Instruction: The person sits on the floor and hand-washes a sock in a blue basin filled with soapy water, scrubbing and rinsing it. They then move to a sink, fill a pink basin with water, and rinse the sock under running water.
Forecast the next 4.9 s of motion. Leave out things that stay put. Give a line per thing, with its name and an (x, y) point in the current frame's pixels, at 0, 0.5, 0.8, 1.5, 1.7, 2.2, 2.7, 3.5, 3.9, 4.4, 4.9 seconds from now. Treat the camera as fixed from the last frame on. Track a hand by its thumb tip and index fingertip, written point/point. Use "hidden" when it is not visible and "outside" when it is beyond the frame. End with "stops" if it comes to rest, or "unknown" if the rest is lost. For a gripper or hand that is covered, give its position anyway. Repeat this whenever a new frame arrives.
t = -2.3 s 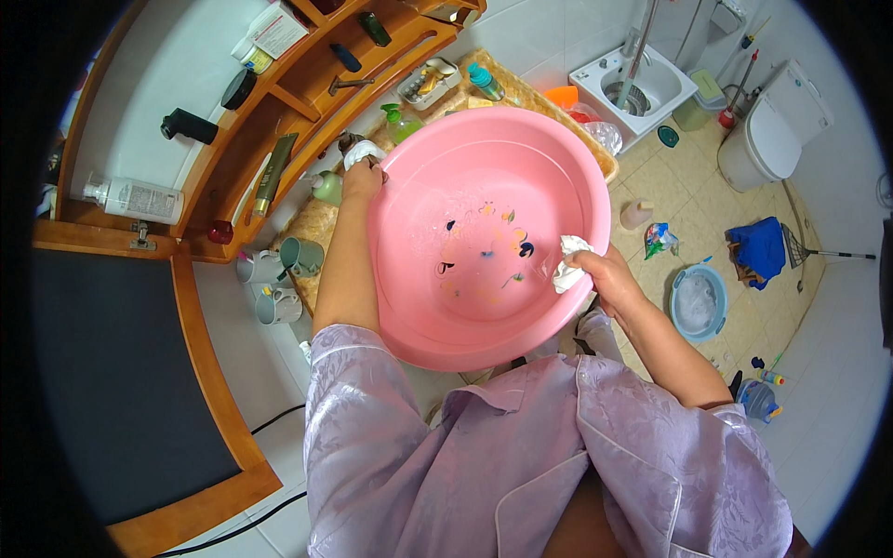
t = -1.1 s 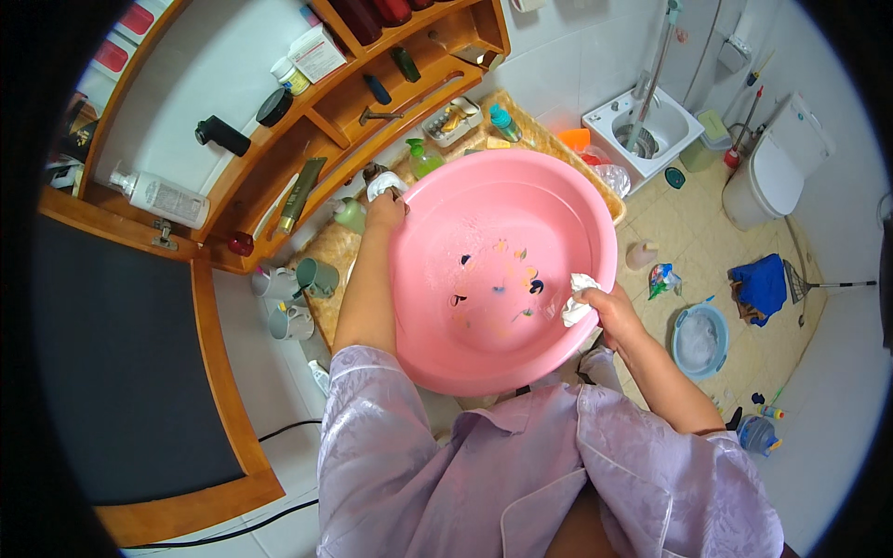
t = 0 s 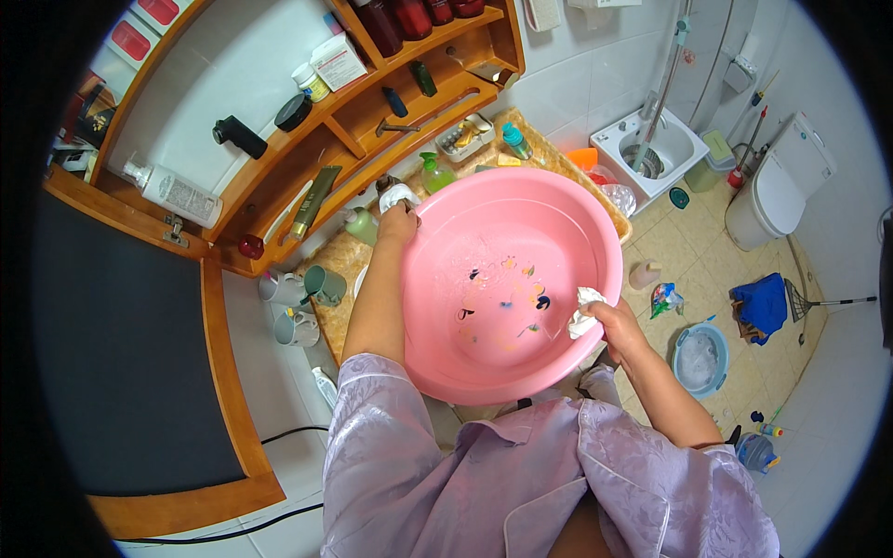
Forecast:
white sock: (585, 312) (580, 311) (581, 310) (578, 306) (576, 305) (576, 302) stops
right hand: (586, 309)/(580, 292) (583, 307)/(577, 292) (583, 306)/(577, 291) (582, 302)/(575, 289) (580, 301)/(575, 288) (580, 298)/(574, 285) (578, 296)/(572, 285) stops

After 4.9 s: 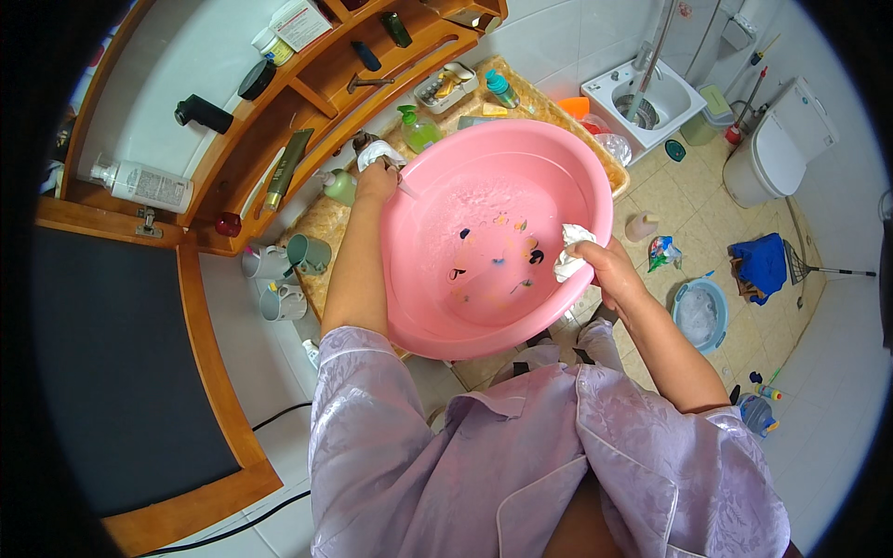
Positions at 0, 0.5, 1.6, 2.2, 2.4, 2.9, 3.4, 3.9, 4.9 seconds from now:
white sock: (571, 252) (572, 255) (577, 264) (582, 272) (583, 272) (582, 271) (581, 268) (579, 264) (574, 261)
left hand: (392, 169)/(387, 167) (392, 169)/(386, 167) (391, 170)/(386, 167) (391, 169)/(384, 164) (391, 168)/(385, 164) (391, 169)/(384, 165) (391, 170)/(384, 166) (390, 171)/(379, 161) (371, 177)/(357, 174)
right hand: (575, 246)/(566, 236) (577, 251)/(567, 238) (582, 262)/(573, 245) (586, 270)/(580, 251) (586, 270)/(580, 250) (586, 269)/(577, 251) (585, 268)/(576, 248) (581, 263)/(575, 246) (579, 258)/(571, 244)

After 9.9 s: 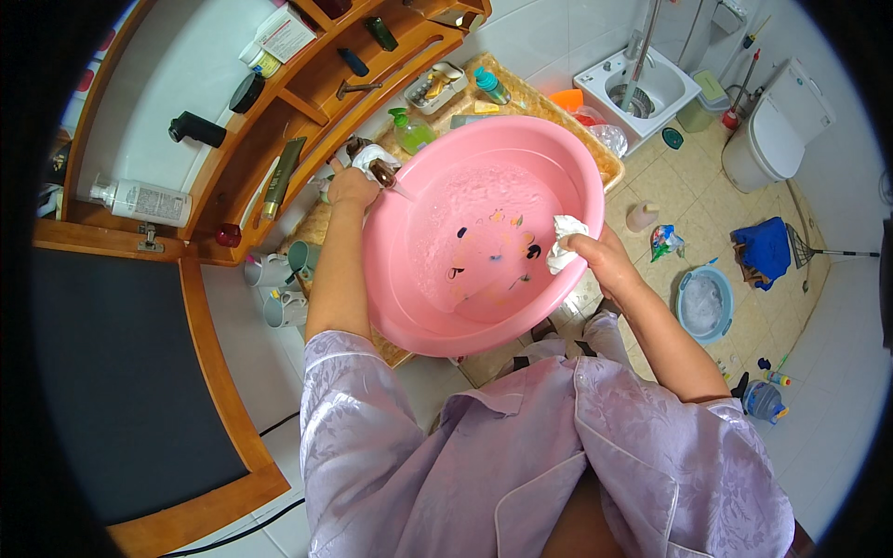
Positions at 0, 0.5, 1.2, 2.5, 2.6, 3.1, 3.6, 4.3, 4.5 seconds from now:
pink plastic basin: (483, 236) (483, 236) (482, 234) (483, 234) (482, 233) (475, 234) (564, 250) (758, 283) (793, 320)
white sock: (564, 243) (563, 243) (563, 242) (561, 242) (559, 242) (560, 246) (680, 291) (775, 347) (784, 394)
left hand: (374, 182)/(356, 182) (374, 182)/(356, 182) (377, 181)/(356, 183) (378, 185)/(358, 187) (375, 194)/(358, 193) (375, 213)/(365, 219) (418, 202)/(403, 216) (708, 191)/(691, 187) (772, 239)/(762, 232)
right hand: (568, 241)/(560, 225) (567, 241)/(559, 224) (566, 240)/(561, 221) (566, 241)/(559, 221) (564, 239)/(558, 220) (569, 255)/(571, 229) (683, 294)/(689, 259) (781, 345)/(781, 340) (791, 391)/(792, 386)

